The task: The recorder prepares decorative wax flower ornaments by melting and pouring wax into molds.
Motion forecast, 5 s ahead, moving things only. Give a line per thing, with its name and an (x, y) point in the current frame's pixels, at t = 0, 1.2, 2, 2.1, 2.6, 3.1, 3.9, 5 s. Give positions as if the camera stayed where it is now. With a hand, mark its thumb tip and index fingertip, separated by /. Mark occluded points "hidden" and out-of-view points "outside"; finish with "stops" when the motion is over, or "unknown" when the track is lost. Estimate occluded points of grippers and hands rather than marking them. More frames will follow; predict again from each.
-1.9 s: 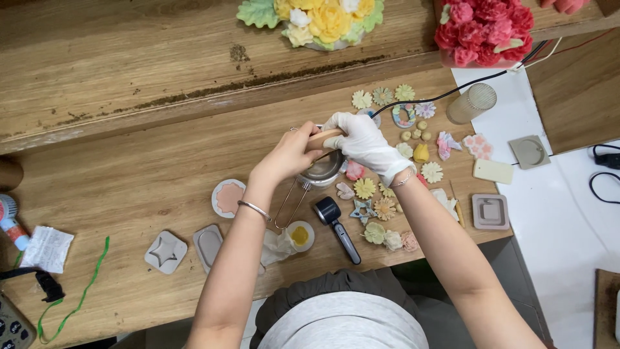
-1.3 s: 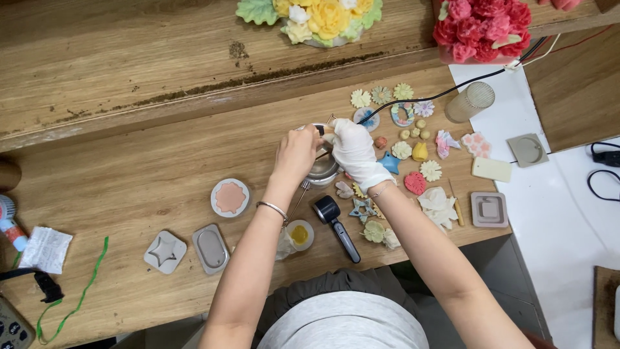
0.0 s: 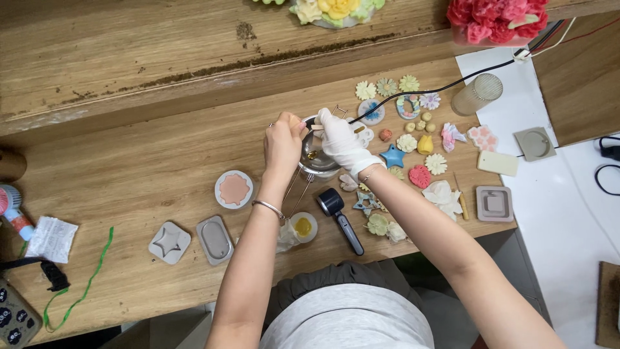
peach wax tablet: (310, 126) (320, 122) (315, 154) stops
white latex glove: (287, 236) (287, 236) (287, 236) (287, 236) (287, 236) (257, 245) (222, 248) (218, 195)
left hand: (302, 121)/(296, 122) (320, 117)/(314, 115) (263, 149)/(304, 134) (250, 161)/(300, 147) (247, 311)/(245, 308) (226, 290)/(237, 283) (238, 210)/(232, 218) (235, 186)/(240, 188)
right hand: (320, 132)/(320, 121) (323, 129)/(331, 128) (371, 155)/(362, 136) (375, 166)/(355, 159) (311, 232)/(311, 223) (280, 256)/(285, 246) (250, 214)/(251, 215) (219, 177)/(220, 178)

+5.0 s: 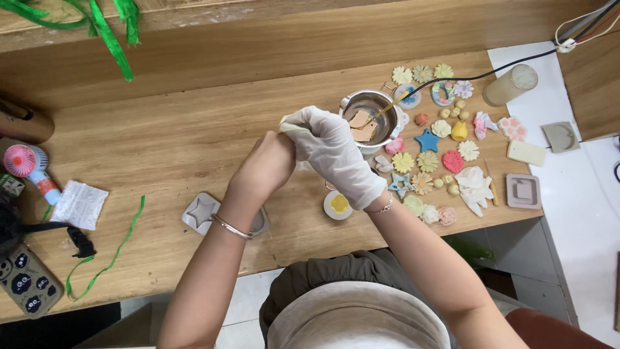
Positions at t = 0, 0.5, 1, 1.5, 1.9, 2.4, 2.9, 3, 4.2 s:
white latex glove: (295, 141) (298, 144) (308, 150) (316, 145) (323, 152) (333, 136) (349, 151) (343, 156) (381, 96)
left hand: (288, 148)/(291, 153) (288, 172)/(302, 169) (279, 179)/(276, 175) (287, 171)/(283, 155) (286, 160)/(287, 149) (279, 153)/(291, 133) (288, 193)/(297, 189) (289, 185)/(297, 178) (292, 148)/(315, 139)
right hand: (289, 128)/(288, 131) (302, 184)/(304, 177) (293, 217)/(300, 211) (304, 199)/(306, 198) (305, 206)/(309, 207) (300, 201)/(299, 191) (330, 136)/(318, 135) (342, 138)/(337, 130) (311, 187)/(313, 166)

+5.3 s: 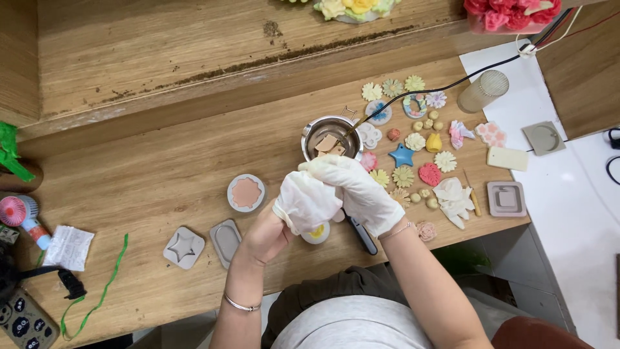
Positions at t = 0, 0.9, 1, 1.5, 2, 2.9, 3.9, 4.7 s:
white latex glove: (307, 201) (313, 169) (320, 172) (414, 161) (413, 154) (368, 159) (323, 174) (371, 170)
left hand: (293, 194)/(309, 187) (299, 173)/(326, 161) (311, 178)/(333, 164) (406, 168)/(410, 165) (401, 159)/(403, 162) (367, 169)/(374, 152) (319, 180)/(332, 174) (369, 173)/(378, 176)
right hand: (320, 160)/(306, 164) (312, 202)/(317, 184) (319, 199)/(321, 185) (431, 187)/(440, 183) (423, 177)/(434, 172) (372, 194)/(380, 190) (327, 201)/(334, 198) (377, 195)/(385, 192)

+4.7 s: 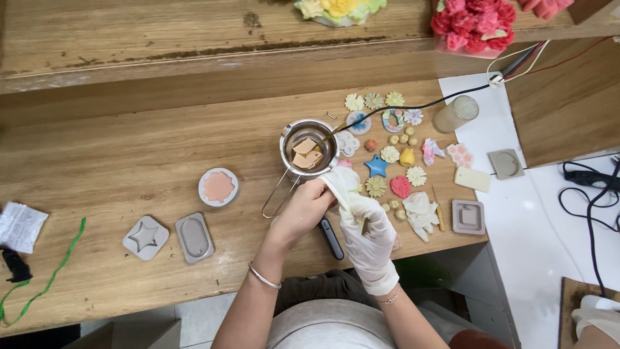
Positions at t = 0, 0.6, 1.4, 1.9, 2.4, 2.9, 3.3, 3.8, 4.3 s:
white latex glove: (342, 183) (362, 174) (349, 170) (351, 187) (347, 173) (382, 151) (382, 148) (419, 143) (450, 138)
left hand: (339, 186)/(349, 190) (365, 188)/(364, 179) (332, 163)/(360, 148) (333, 188)/(349, 182) (333, 191)/(338, 183) (352, 200)/(357, 195) (361, 105)/(392, 124) (420, 115)/(418, 116) (435, 145)/(426, 142)
right hand: (345, 209)/(353, 207) (370, 202)/(381, 197) (387, 157)/(399, 142) (361, 140)/(360, 144) (374, 106)/(372, 109) (409, 80)/(409, 84) (402, 117)/(403, 110) (436, 104)/(443, 100) (438, 100)/(439, 92)

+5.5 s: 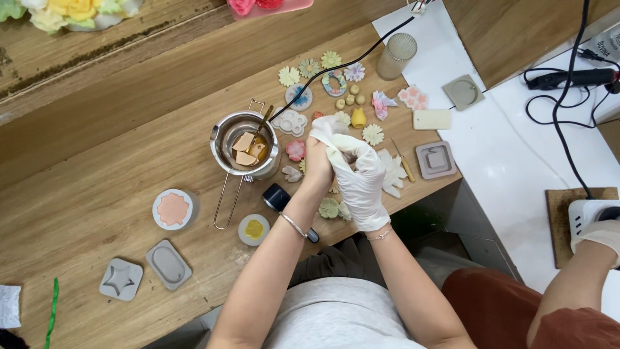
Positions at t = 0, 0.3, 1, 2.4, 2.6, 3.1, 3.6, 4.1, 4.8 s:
white latex glove: (330, 132) (321, 140) (309, 150) (317, 225) (313, 235) (335, 240) (372, 230) (345, 172) (348, 186)
left hand: (332, 129)/(338, 130) (320, 133)/(328, 131) (291, 130)/(311, 134) (309, 220)/(325, 203) (303, 224)/(310, 217) (316, 236)/(340, 216) (341, 191)/(361, 178) (329, 154)/(359, 151) (325, 176)/(361, 168)
right hand: (333, 152)/(337, 141) (330, 166)/(331, 156) (306, 191)/(308, 188) (319, 198)/(314, 197) (321, 212)/(317, 208) (351, 186)/(337, 180) (323, 208)/(311, 192) (378, 178)/(367, 152) (412, 127)/(395, 122)

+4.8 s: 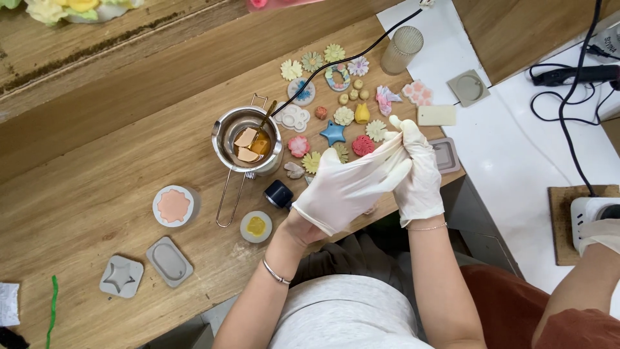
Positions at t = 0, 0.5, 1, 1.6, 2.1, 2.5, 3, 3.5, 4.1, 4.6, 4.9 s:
white latex glove: (349, 186) (334, 189) (326, 179) (327, 160) (343, 143) (343, 155) (360, 148) (369, 145) (333, 136) (321, 156) (320, 157)
left hand: (325, 176)/(363, 168) (316, 163)/(355, 155) (295, 163)/(333, 151) (304, 134)/(337, 119) (337, 124)/(351, 110) (362, 161)/(369, 149) (362, 124)/(378, 119) (394, 128)/(384, 94) (357, 131)/(356, 92) (340, 144)/(339, 109) (345, 145)/(345, 117)
right hand: (414, 126)/(398, 121) (399, 161)/(375, 160) (372, 163)/(368, 160) (396, 148)/(398, 144) (343, 180)/(346, 186) (328, 206)/(344, 201) (346, 197)/(358, 199) (414, 138)/(404, 136) (340, 164)/(348, 158) (335, 161)/(337, 155) (351, 173)/(348, 166)

